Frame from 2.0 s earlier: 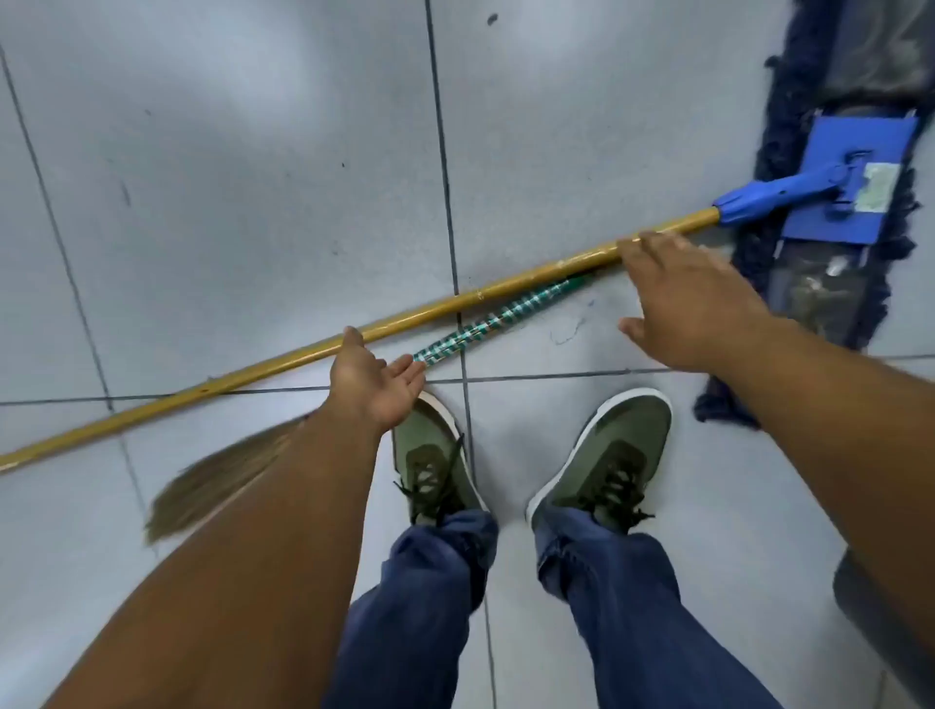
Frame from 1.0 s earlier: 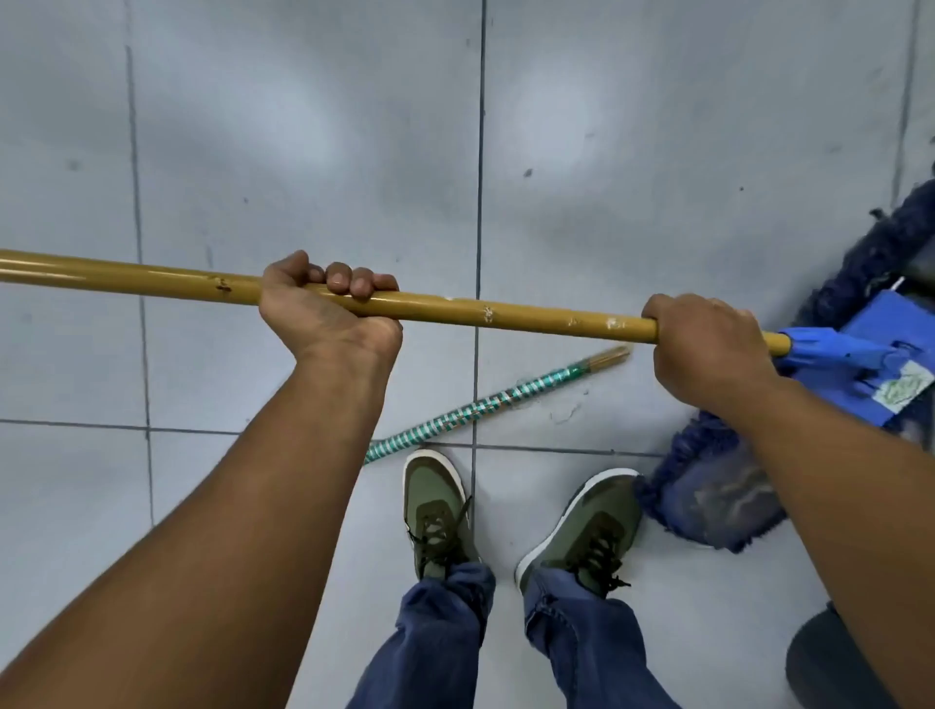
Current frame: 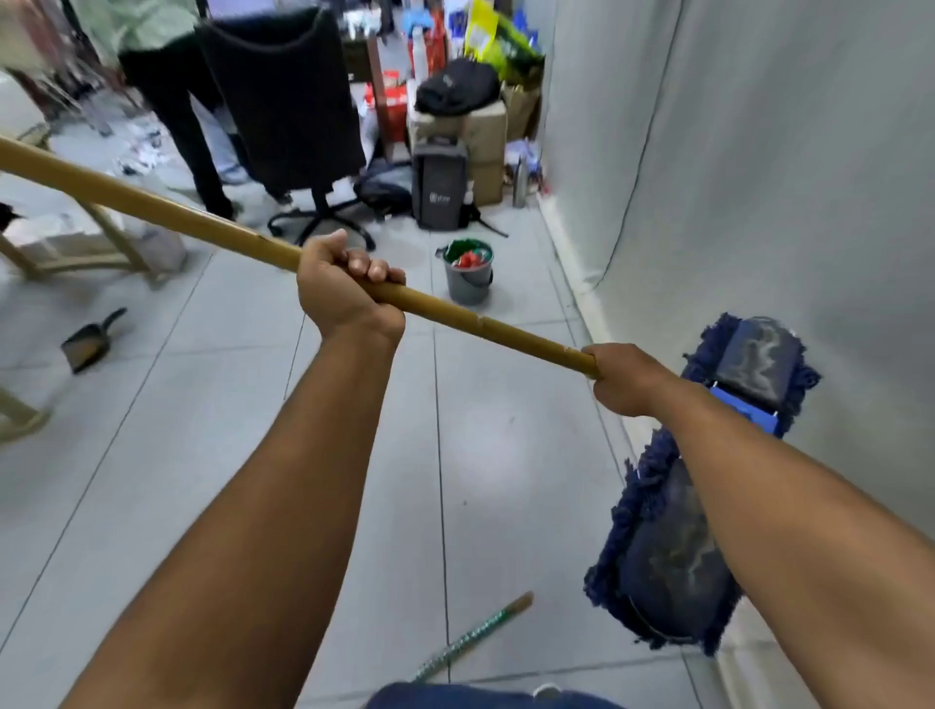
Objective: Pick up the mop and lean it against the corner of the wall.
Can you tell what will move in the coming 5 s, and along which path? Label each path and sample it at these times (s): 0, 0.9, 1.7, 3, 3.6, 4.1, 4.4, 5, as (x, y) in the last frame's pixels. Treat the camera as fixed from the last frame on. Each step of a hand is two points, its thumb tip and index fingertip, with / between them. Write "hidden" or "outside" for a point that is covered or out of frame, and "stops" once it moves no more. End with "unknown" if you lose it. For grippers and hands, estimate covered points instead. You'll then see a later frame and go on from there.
blue flat mop with yellow handle: (402, 297) (855, 254) hidden hidden hidden hidden hidden hidden
left hand: (355, 239)/(348, 259) outside/(857, 3) unknown
right hand: (610, 379)/(591, 381) outside unknown

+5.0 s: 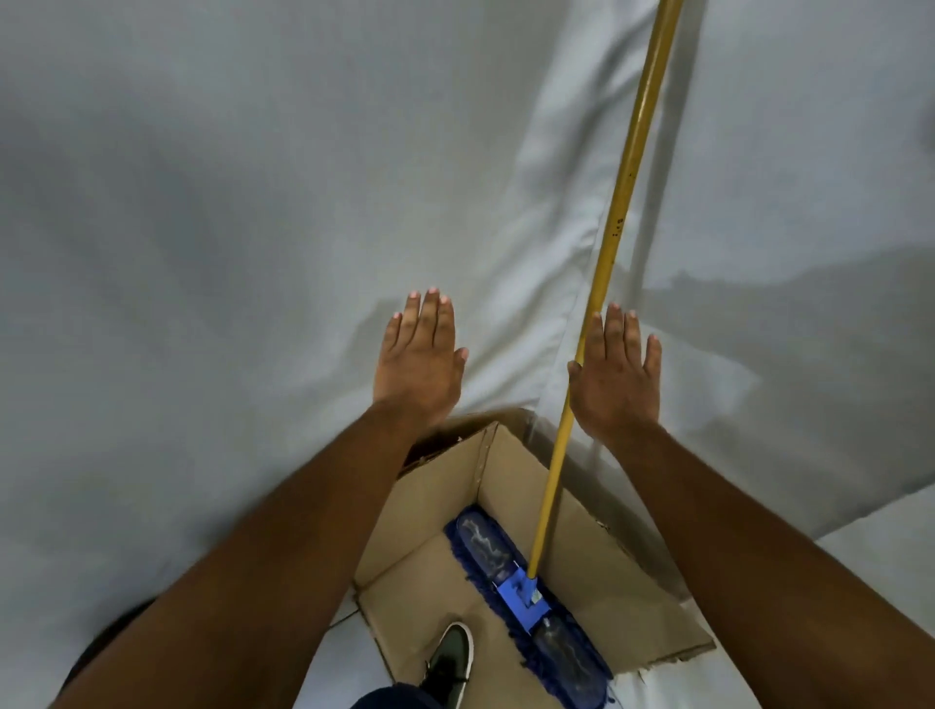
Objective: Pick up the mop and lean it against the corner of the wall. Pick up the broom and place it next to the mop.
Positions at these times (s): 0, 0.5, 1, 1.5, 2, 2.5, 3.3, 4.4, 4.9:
left hand: (459, 348)/(436, 298) outside unknown
right hand: (576, 360)/(603, 313) outside/(73, 665) unknown

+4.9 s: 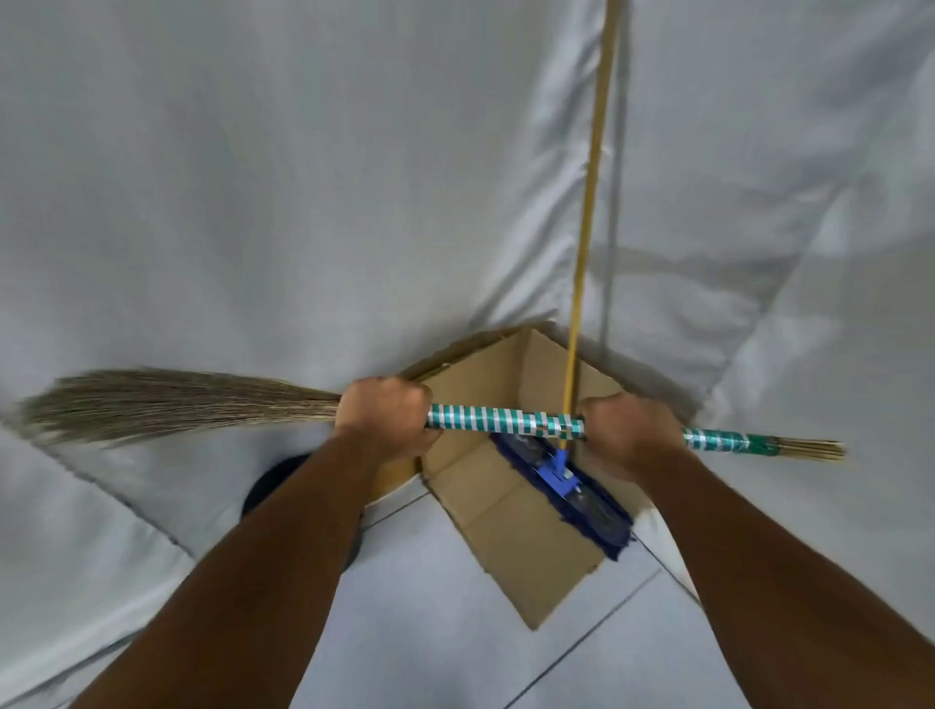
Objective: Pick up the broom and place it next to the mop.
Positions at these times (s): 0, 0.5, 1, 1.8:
grass broom with green striped handle: (446, 417) (613, 443) (641, 489) (583, 568)
left hand: (455, 420)/(433, 406) (566, 416)/(573, 396) (608, 452)/(612, 447) (559, 548)/(563, 540)
right hand: (600, 436)/(599, 433) (739, 516)/(736, 520) (686, 514)/(688, 514) (607, 591)/(611, 587)

